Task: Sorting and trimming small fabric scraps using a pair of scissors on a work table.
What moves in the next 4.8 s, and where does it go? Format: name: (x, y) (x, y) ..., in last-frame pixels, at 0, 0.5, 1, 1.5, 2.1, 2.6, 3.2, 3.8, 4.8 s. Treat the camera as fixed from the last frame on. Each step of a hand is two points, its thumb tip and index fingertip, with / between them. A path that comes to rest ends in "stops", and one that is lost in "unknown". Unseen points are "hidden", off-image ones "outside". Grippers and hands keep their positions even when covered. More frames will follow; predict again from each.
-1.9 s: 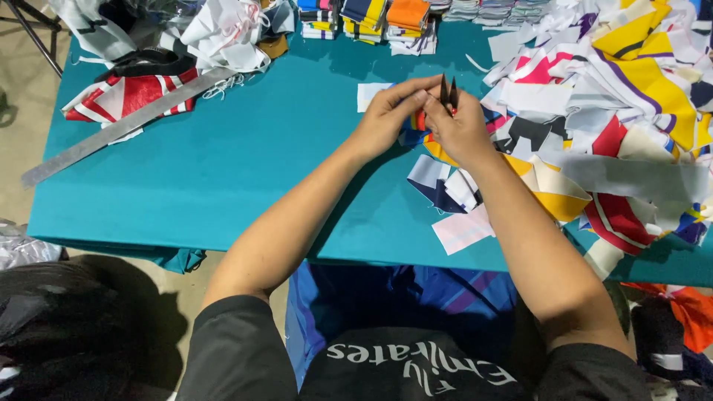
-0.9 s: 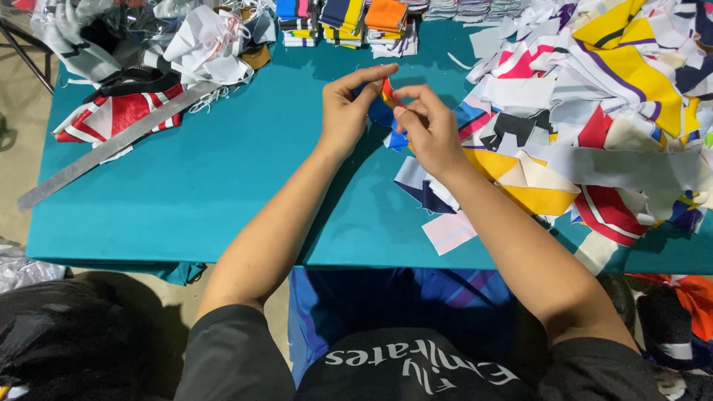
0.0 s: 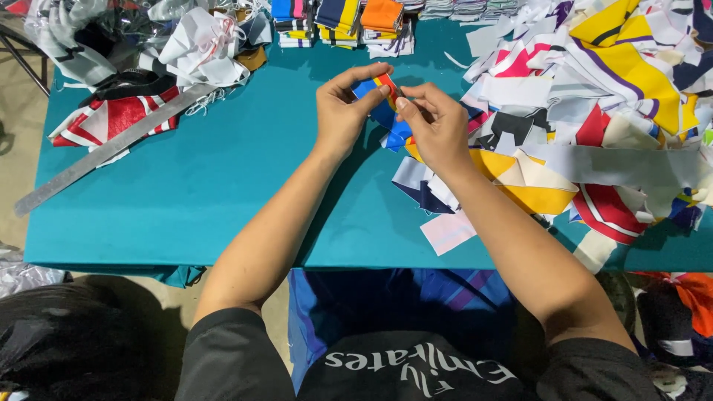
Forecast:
left hand: (388, 87)/(387, 67) (393, 92)/(390, 71) (396, 93)/(394, 74) (396, 92)/(394, 71) (400, 95)/(399, 76) (395, 92)/(393, 70) stops

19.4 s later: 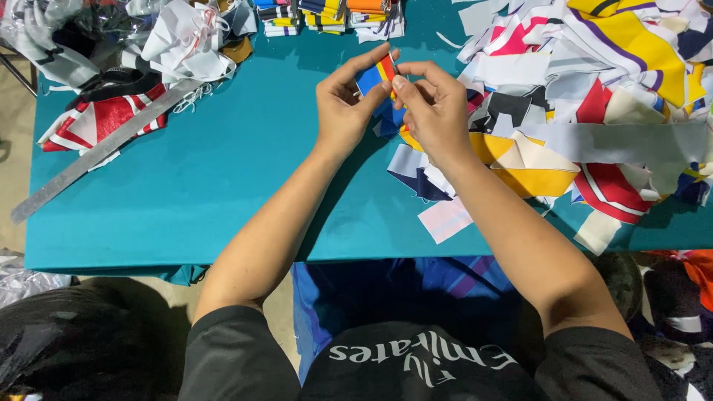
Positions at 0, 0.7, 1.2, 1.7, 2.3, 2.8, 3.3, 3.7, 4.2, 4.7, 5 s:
right hand: (395, 80)/(392, 69) (396, 81)/(388, 83) (395, 82)/(389, 89) (395, 83)/(389, 89) (391, 84)/(386, 81) stops

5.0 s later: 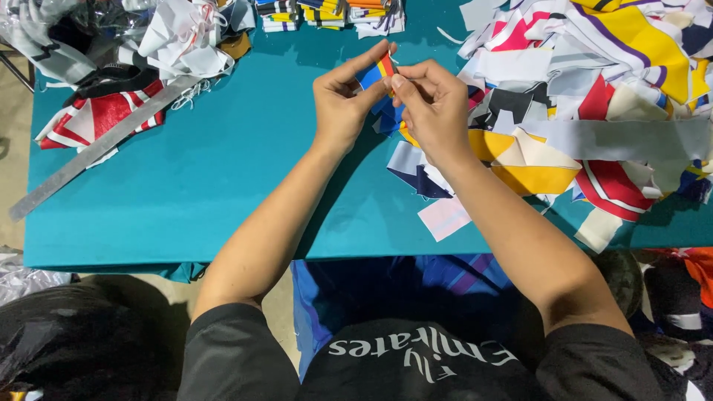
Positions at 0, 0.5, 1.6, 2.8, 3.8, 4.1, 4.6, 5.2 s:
left hand: (394, 80)/(386, 45) (398, 84)/(388, 45) (388, 76)/(382, 46) (392, 79)/(384, 47) (396, 81)/(389, 50) (397, 83)/(390, 48) (387, 74)/(386, 49) (378, 67)/(382, 46)

